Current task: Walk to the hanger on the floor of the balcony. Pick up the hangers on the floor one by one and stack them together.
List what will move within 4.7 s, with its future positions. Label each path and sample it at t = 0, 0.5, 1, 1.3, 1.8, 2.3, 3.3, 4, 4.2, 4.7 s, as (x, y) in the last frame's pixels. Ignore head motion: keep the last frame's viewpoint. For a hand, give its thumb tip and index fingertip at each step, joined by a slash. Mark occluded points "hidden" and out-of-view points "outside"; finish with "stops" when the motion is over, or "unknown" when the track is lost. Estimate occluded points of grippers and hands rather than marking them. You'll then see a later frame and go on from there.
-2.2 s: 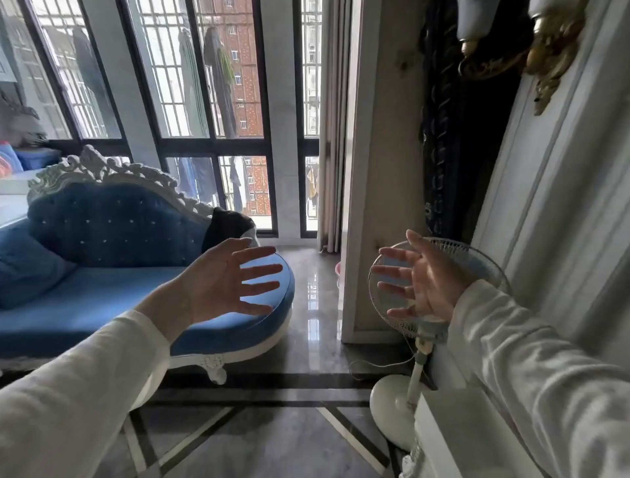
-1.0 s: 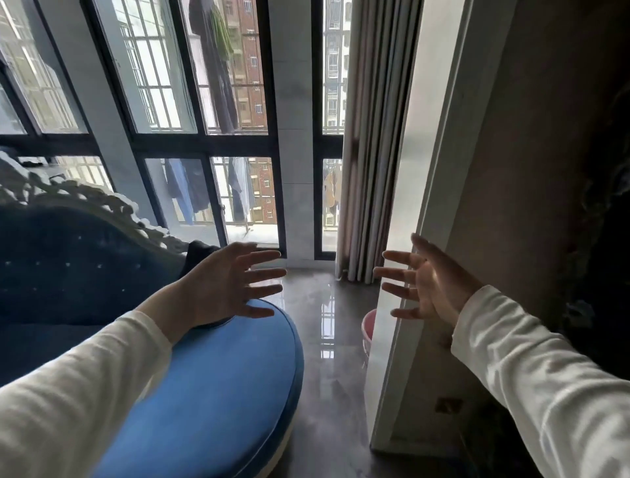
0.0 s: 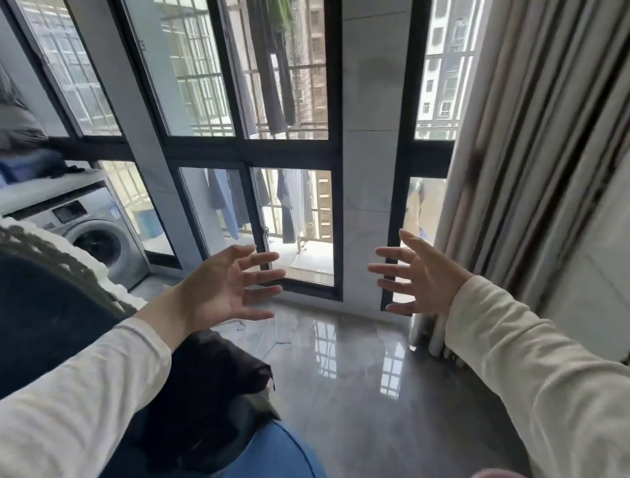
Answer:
light blue wire hanger: hidden (269, 341) (269, 341) (269, 341) (269, 341) (269, 341) (269, 341) (266, 345) (261, 345) (234, 370)
left hand: (258, 253)/(278, 262) (272, 179)/(283, 188) (235, 171)/(243, 179) (209, 184)/(217, 191) (196, 211)/(202, 217) (206, 267)/(209, 272) (258, 352)/(248, 349) (256, 367)/(251, 356) (247, 365)/(244, 357) (220, 398)/(215, 386)
right hand: (396, 235)/(373, 255) (344, 153)/(334, 173) (285, 152)/(282, 169) (254, 162)/(252, 177) (224, 191)/(224, 203) (220, 247)/(221, 255) (252, 335)/(249, 335) (267, 345)/(253, 342) (265, 344)/(251, 341) (242, 355)/(227, 355)

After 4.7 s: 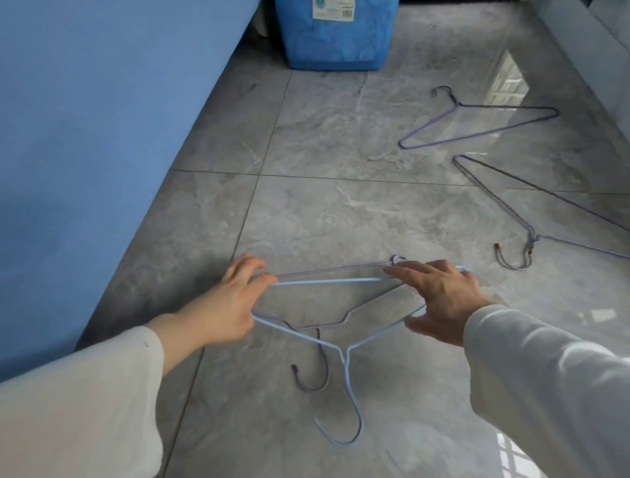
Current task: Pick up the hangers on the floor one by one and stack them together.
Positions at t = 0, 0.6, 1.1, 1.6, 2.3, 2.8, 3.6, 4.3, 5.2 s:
light blue wire hanger: (346, 310) (310, 305) (327, 332) (371, 321) outside (620, 28) (499, 73) (456, 113) (468, 121)
lilac wire hanger with loops: (317, 296) (317, 296) (325, 329) (374, 324) (601, 133) (619, 55) (501, 81) (460, 117) (472, 122)
left hand: (241, 312)/(271, 276) (222, 313)/(249, 277) (236, 336)/(255, 305) (281, 322)/(296, 320) (444, 133)/(450, 140) (507, 36)/(506, 48) (453, 74)/(443, 81) (423, 123)/(419, 120) (440, 146)/(445, 103)
right hand: (405, 317)/(383, 261) (362, 312)/(345, 262) (385, 339)/(360, 294) (445, 319)/(419, 305) outside outside (558, 86)/(536, 55) (503, 119)/(479, 99) (517, 129)/(493, 110)

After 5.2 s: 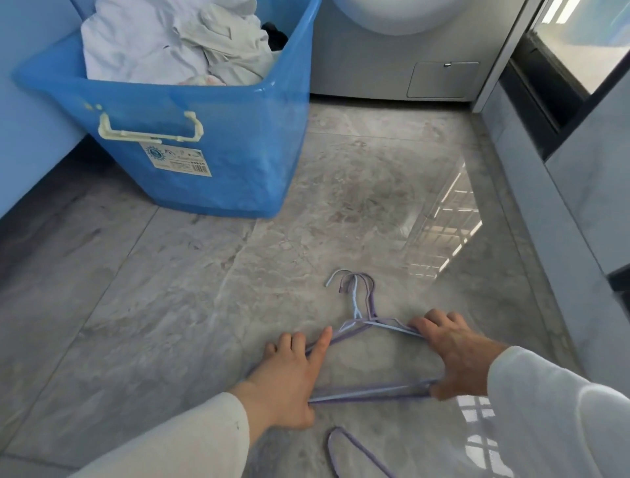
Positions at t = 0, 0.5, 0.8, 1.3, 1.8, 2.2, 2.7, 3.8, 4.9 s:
light blue wire hanger: (360, 359) (362, 350) (370, 375) outside outside (301, 435) (283, 385) (291, 406) (329, 437)
lilac wire hanger with loops: (368, 358) (372, 349) (381, 376) outside outside (310, 437) (292, 385) (304, 409) (338, 439)
purple wire hanger: (374, 363) (381, 352) (388, 378) outside outside (318, 442) (298, 387) (314, 414) (344, 445)
dark purple hanger with orange tip: (356, 456) (356, 456) (356, 456) (356, 456) (356, 456) (356, 456) (305, 432) (311, 426) (336, 451)
left hand: (314, 402)/(328, 323) (309, 379)/(328, 306) (313, 415)/(329, 328) outside/(385, 430) outside/(369, 442) (229, 447)/(267, 370) (212, 416)/(241, 334) (198, 431)/(238, 330) (259, 471)/(288, 372)
right hand: (428, 398)/(405, 329) (433, 395)/(415, 319) (449, 426)/(427, 332) outside outside outside/(363, 412) (338, 437)/(342, 350) outside/(377, 372) outside/(392, 397)

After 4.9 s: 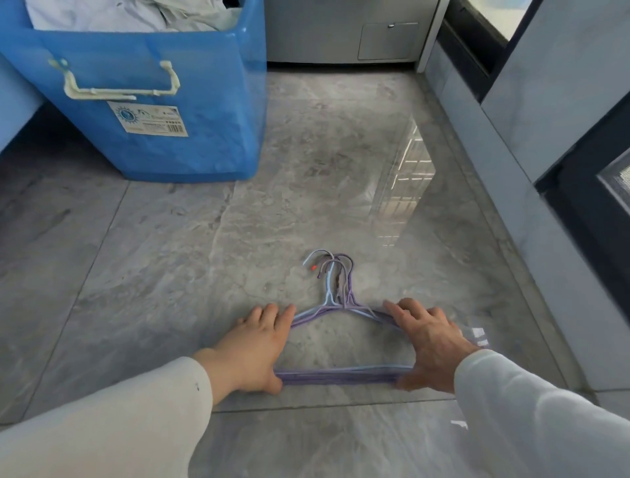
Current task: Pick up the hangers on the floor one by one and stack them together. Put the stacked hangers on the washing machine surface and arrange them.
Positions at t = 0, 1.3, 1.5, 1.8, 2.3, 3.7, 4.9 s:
light blue wire hanger: (337, 341) (345, 354) (348, 348) (352, 350) (339, 334) hidden hidden
lilac wire hanger with loops: (345, 341) (357, 356) (361, 350) (363, 352) (353, 336) hidden hidden
purple wire hanger: (349, 345) (349, 360) (351, 353) (354, 355) (343, 338) hidden hidden
dark purple hanger with orange tip: (345, 348) (345, 363) (348, 355) (352, 357) (340, 339) hidden hidden
left hand: (281, 381)/(292, 299) (276, 346)/(291, 325) (281, 333)/(296, 315) (311, 391)/(307, 311) (277, 367)/(290, 289) unknown
right hand: (393, 385)/(383, 302) (412, 347)/(395, 332) (408, 338)/(409, 338) (410, 336)/(410, 339) (401, 321)/(395, 322) unknown

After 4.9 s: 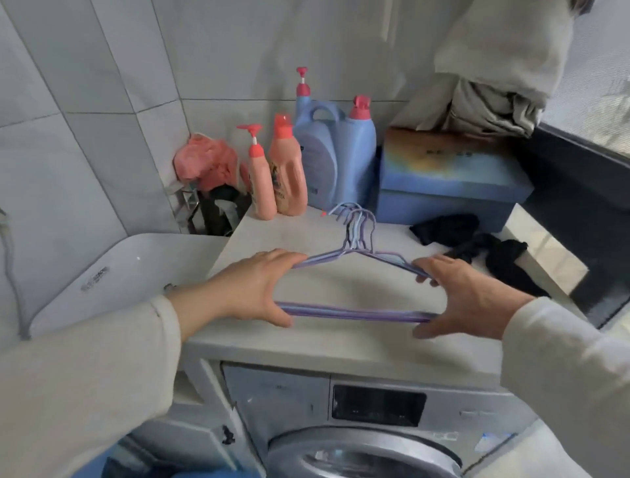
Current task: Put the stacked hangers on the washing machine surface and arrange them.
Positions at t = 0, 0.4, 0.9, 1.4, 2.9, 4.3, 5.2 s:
light blue wire hanger: (352, 283) (350, 275) (349, 269) (371, 265) (354, 280) (355, 283) (351, 286)
lilac wire hanger with loops: (363, 284) (357, 275) (358, 269) (378, 262) (362, 280) (364, 282) (354, 284)
purple wire hanger: (357, 287) (353, 278) (354, 271) (374, 267) (358, 282) (355, 286) (351, 288)
dark purple hanger with orange tip: (351, 288) (349, 279) (348, 274) (360, 279) (357, 284) (356, 290) (351, 291)
left hand: (296, 320)/(305, 252) (305, 300)/(312, 262) (294, 303)/(312, 252) (271, 293)/(279, 278) (300, 305)/(310, 266) (305, 306)/(316, 259) (291, 303)/(307, 265)
right hand: (411, 338)/(407, 265) (395, 314)/(395, 261) (404, 299)/(406, 259) (430, 301)/(428, 252) (403, 330)/(397, 259) (400, 321)/(404, 269) (385, 325)/(387, 268)

